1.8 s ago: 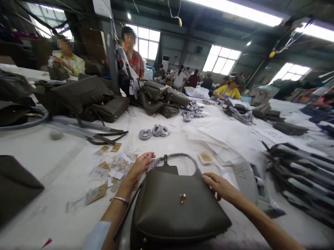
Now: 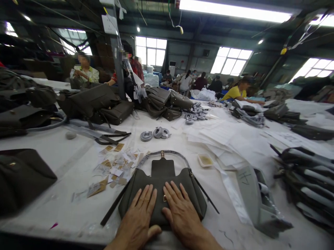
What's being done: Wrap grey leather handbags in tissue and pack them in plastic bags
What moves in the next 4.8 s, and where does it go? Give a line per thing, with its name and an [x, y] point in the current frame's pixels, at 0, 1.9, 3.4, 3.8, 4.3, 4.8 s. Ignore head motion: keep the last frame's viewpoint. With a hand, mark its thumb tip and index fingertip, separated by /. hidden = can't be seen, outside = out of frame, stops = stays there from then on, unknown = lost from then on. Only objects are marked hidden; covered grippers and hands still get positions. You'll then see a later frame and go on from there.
white tissue sheet: hidden [226, 139] [163, 192] [167, 193] [165, 192] [166, 190]
right hand: [166, 210]/[161, 190] [227, 130]/[228, 133] [159, 212]/[159, 201] [155, 226]/[155, 198] [168, 195]/[162, 193] [167, 211]/[166, 217]

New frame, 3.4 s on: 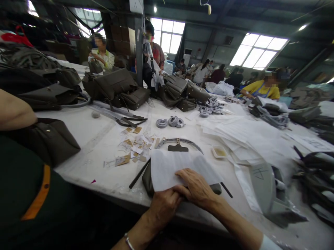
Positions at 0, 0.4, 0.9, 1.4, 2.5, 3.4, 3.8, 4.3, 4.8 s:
left hand: [181, 195]/[183, 196] [173, 204]/[180, 200] [169, 187]/[174, 183] [177, 190]/[176, 189] [179, 185]/[180, 183] [176, 183]/[181, 168] [178, 168]/[178, 165] [177, 164]/[175, 162] [177, 162]/[174, 165]
right hand: [177, 185]/[176, 177] [173, 195]/[173, 175] [187, 172]/[181, 171] [184, 186]/[182, 190] [182, 183]/[181, 186] [176, 184]/[175, 165] [181, 172]/[181, 158] [179, 167]/[179, 159] [180, 164]/[184, 167]

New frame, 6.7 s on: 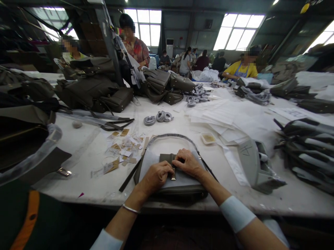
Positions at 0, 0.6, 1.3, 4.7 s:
grey leather handbag: [171, 176] [171, 176] [172, 179] [174, 166]
left hand: [166, 171]/[174, 176] [176, 190]/[175, 186] [179, 212]/[176, 186] [169, 176]/[177, 169]
right hand: [173, 161]/[177, 164] [173, 177]/[168, 176] [173, 175]/[173, 181] [194, 116]/[193, 118]

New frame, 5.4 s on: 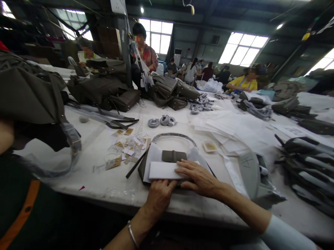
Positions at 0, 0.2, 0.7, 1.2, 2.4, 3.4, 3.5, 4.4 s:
flat white foam pad: [172, 171] [172, 166] [177, 176] stops
translucent plastic strip: [234, 175] [234, 175] [234, 175] [234, 175] [234, 175] [230, 169] stops
left hand: [169, 185]/[178, 179] [171, 185]/[180, 177] [170, 188]/[177, 183] [179, 184]/[185, 172] [174, 187]/[186, 182] [180, 187]/[188, 181] stops
right hand: [183, 181]/[175, 171] [182, 171]/[175, 164] [185, 188]/[175, 176] [184, 188]/[176, 175] outside [235, 186]/[234, 188] [228, 182]/[227, 185] [220, 184]/[225, 185]

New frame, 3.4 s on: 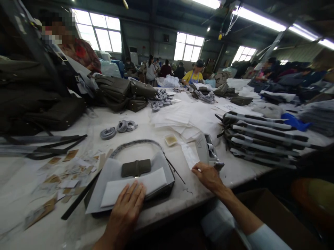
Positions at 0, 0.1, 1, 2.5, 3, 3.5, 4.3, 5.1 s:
grey leather handbag: [134, 184] [134, 184] [134, 184] [134, 184] [134, 184] [134, 184] [134, 184] [134, 176]
white tissue sheet: [130, 181] [130, 181] [130, 181] [130, 181] [130, 181] [130, 181] [130, 181] [133, 172]
flat white foam pad: [135, 187] [135, 187] [135, 187] [135, 187] [135, 187] [135, 187] [135, 187] [136, 178]
white foam sleeve: hidden hidden hidden hidden outside outside [132, 205] [132, 193]
translucent plastic strip: [189, 156] [189, 156] [187, 159] [188, 164] stops
right hand: [194, 171]/[193, 174] [188, 170]/[188, 173] [178, 178]/[182, 177] outside outside unknown

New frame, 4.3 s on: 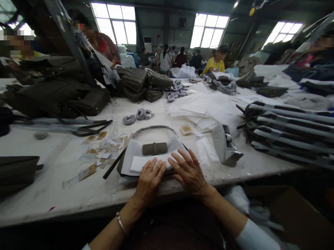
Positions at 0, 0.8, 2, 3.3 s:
grey leather handbag: [153, 160] [153, 154] [149, 155] [149, 155]
flat white foam pad: [154, 163] [155, 156] [150, 157] [150, 157]
white foam sleeve: [152, 176] [152, 168] [147, 172] [147, 172]
translucent plastic strip: [202, 151] [202, 151] [202, 146] [175, 168]
left hand: [159, 174]/[166, 164] [161, 165]/[166, 158] [158, 166]/[165, 158] [158, 170]/[168, 161]
right hand: [175, 171]/[169, 163] [171, 171]/[168, 156] [201, 154]/[203, 158] [163, 135]/[165, 136]

